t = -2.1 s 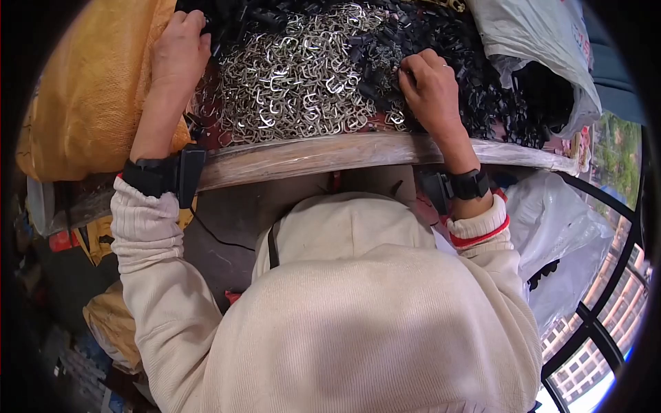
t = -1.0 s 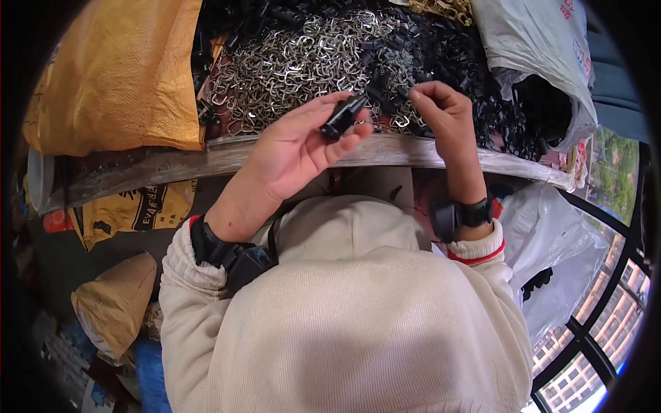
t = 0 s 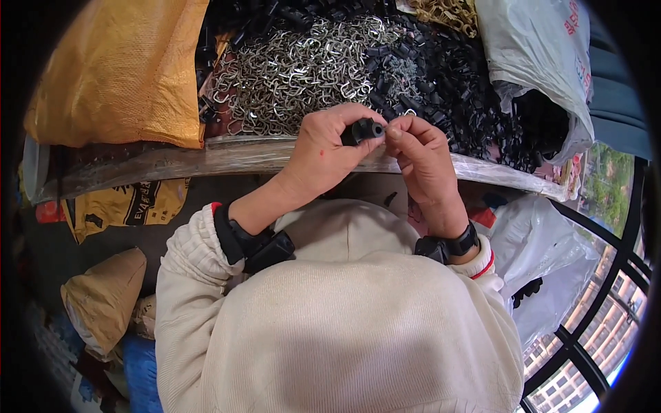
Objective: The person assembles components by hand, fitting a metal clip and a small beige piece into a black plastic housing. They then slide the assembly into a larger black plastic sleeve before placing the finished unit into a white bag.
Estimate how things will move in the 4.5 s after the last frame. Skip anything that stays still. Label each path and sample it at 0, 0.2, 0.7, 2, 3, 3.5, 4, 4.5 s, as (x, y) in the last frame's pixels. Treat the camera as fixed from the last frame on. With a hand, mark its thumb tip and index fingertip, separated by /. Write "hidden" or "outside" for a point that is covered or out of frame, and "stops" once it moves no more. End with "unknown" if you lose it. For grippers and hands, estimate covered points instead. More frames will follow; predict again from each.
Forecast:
black plastic housing: (362, 131) (363, 135) (356, 105) (383, 104) (387, 121) (345, 103) (329, 83) (348, 82)
silver metal clip: hidden hidden hidden hidden hidden hidden (375, 98) (366, 108)
left hand: (377, 136)/(380, 124) (375, 138)/(377, 124) (380, 112)/(380, 117) (368, 100)/(387, 104) (376, 128)/(384, 125) (321, 105)/(347, 109) (313, 90)/(333, 90) (337, 92)/(353, 83)
right hand: (393, 129)/(390, 129) (392, 129)/(388, 127) (391, 122)/(396, 119) (403, 123)/(409, 115) (394, 139)/(398, 135) (362, 100)/(366, 96) (381, 90)/(375, 97) (373, 109)/(372, 119)

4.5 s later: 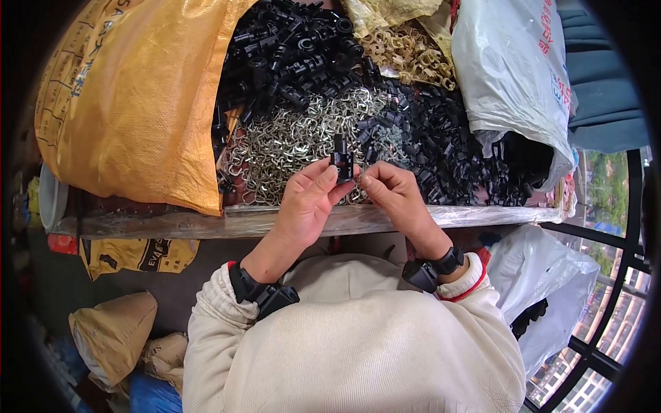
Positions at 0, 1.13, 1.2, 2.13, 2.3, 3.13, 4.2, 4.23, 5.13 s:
black plastic housing: (341, 160) (349, 169) (349, 170) (353, 168) (355, 170) (368, 178) (368, 182) (365, 180) (364, 165)
silver metal clip: (358, 179) (359, 200) (360, 197) (377, 184) (380, 185) (371, 191) hidden hidden hidden
left hand: (332, 171)/(345, 160) (327, 173)/(349, 172) (329, 173)/(347, 172) (341, 175)/(354, 173) (343, 177)/(357, 176) (354, 188)/(364, 185) (354, 195)/(364, 184) (353, 194)/(363, 183) (351, 178)/(364, 166)
right hand: (364, 180)/(364, 187) (364, 191)/(361, 193) (366, 192)/(360, 194) (386, 175)/(383, 180) (389, 174)/(386, 179) (380, 194)/(383, 191) (385, 183)/(391, 175) (392, 166)/(395, 158) (395, 170)/(390, 175)

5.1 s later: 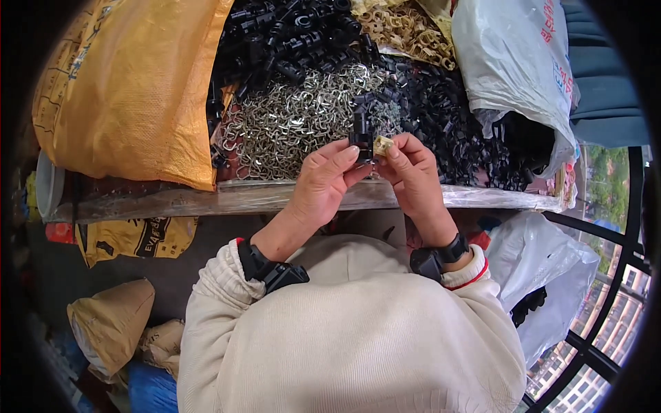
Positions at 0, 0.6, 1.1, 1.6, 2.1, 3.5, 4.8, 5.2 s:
black plastic housing: (360, 138) (359, 139) (371, 152) (369, 152) (366, 149) (366, 149) hidden (375, 160)
small beige piece: (382, 146) (377, 159) (388, 161) (368, 164) (364, 157) (365, 158) hidden (375, 165)
small black plastic piece: hidden hidden hidden hidden hidden (415, 133) (396, 153) (381, 155)
left hand: (347, 151)/(360, 140) (349, 150)/(357, 143) (359, 159)/(370, 155) stops
right hand: (393, 145)/(387, 149) (383, 156)/(383, 149) (400, 155)/(403, 155) (385, 153)/(389, 151) (414, 136)/(416, 125) (423, 124)/(418, 122) (403, 147)/(395, 136) (388, 166)/(385, 149)

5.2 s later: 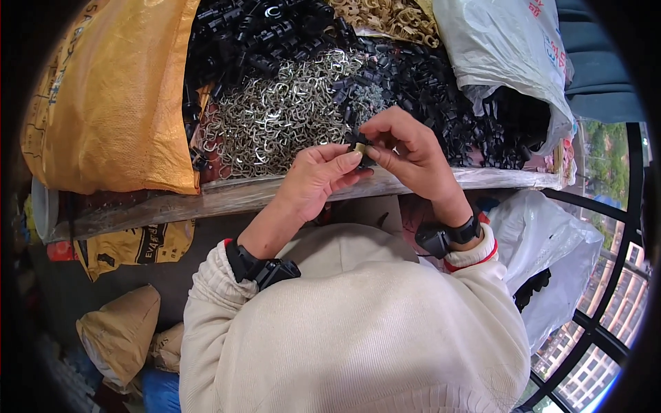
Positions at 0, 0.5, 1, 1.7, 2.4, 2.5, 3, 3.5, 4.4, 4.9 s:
black plastic housing: (359, 146) (362, 157) (371, 150) (367, 140) (350, 130) (351, 129) (358, 144) (358, 159) hidden hidden
small beige piece: (359, 151) hidden hidden (355, 145) (343, 136) (346, 137) (351, 144) (362, 157) hidden hidden
black plastic sleeve with loop: hidden hidden hidden hidden hidden hidden (398, 161) (393, 164) (395, 175) (578, 229)
left hand: (354, 154)/(361, 149) (351, 154)/(360, 154) (363, 156)/(372, 154) (358, 149)/(365, 151) (345, 139)/(351, 138) (346, 138)/(348, 132) (347, 143)/(353, 132) (368, 162)/(370, 154) (378, 173)/(383, 153) (332, 133)/(327, 105)
right hand: (373, 151)/(369, 133) (365, 150)/(370, 143) (379, 154)/(386, 147) (519, 130)/(533, 133) (544, 143)/(547, 140) (548, 145)/(544, 135) (415, 127)/(384, 131) (405, 125)/(378, 138) (395, 191)/(379, 152) (572, 222)/(580, 214)

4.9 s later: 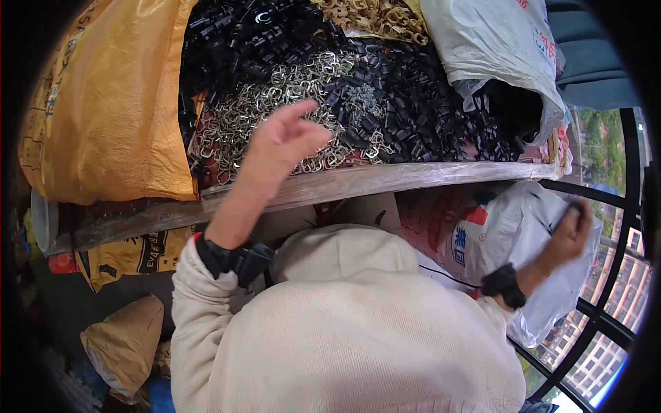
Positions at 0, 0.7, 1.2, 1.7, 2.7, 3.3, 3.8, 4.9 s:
black plastic housing: hidden (257, 64) (295, 134) (322, 139) (349, 155) (329, 158) (315, 143) (323, 141)
silver metal clip: hidden hidden hidden hidden hidden hidden (344, 145) (335, 159)
left hand: (325, 134)/(318, 108) (261, 72)/(261, 53) (265, 126)/(286, 115) (306, 138)/(326, 132) (339, 162)/(354, 159) (312, 162)/(335, 159) (300, 154)/(318, 143) (305, 149)/(320, 139)
right hand: (566, 208)/(575, 199) (396, 142)/(399, 137) (378, 106)/(380, 104) (384, 120)/(381, 122) (361, 167)/(356, 162) (342, 149)/(328, 137) (356, 138)/(352, 145) (345, 181)/(341, 151)

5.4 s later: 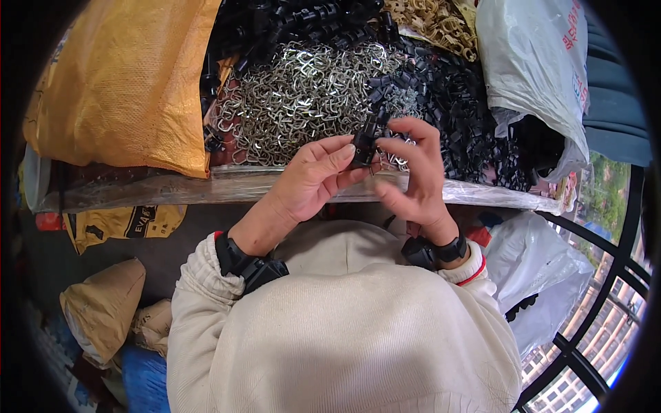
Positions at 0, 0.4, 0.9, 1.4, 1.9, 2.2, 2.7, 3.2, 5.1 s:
black plastic housing: (365, 142) (360, 137) (357, 132) (357, 130) (359, 137) (366, 139) (372, 146) (369, 146) (364, 137)
silver metal clip: (372, 169) (372, 165) (372, 157) (379, 149) (377, 154) (383, 155) (376, 158) hidden hidden
right hand: (375, 176)/(382, 148) (385, 154)/(375, 163) (384, 152)/(377, 159) (391, 145)/(385, 152) (389, 150)/(389, 155) (392, 151)/(395, 149) (382, 161)/(387, 155) (385, 158)/(390, 150) (369, 132)/(373, 133)

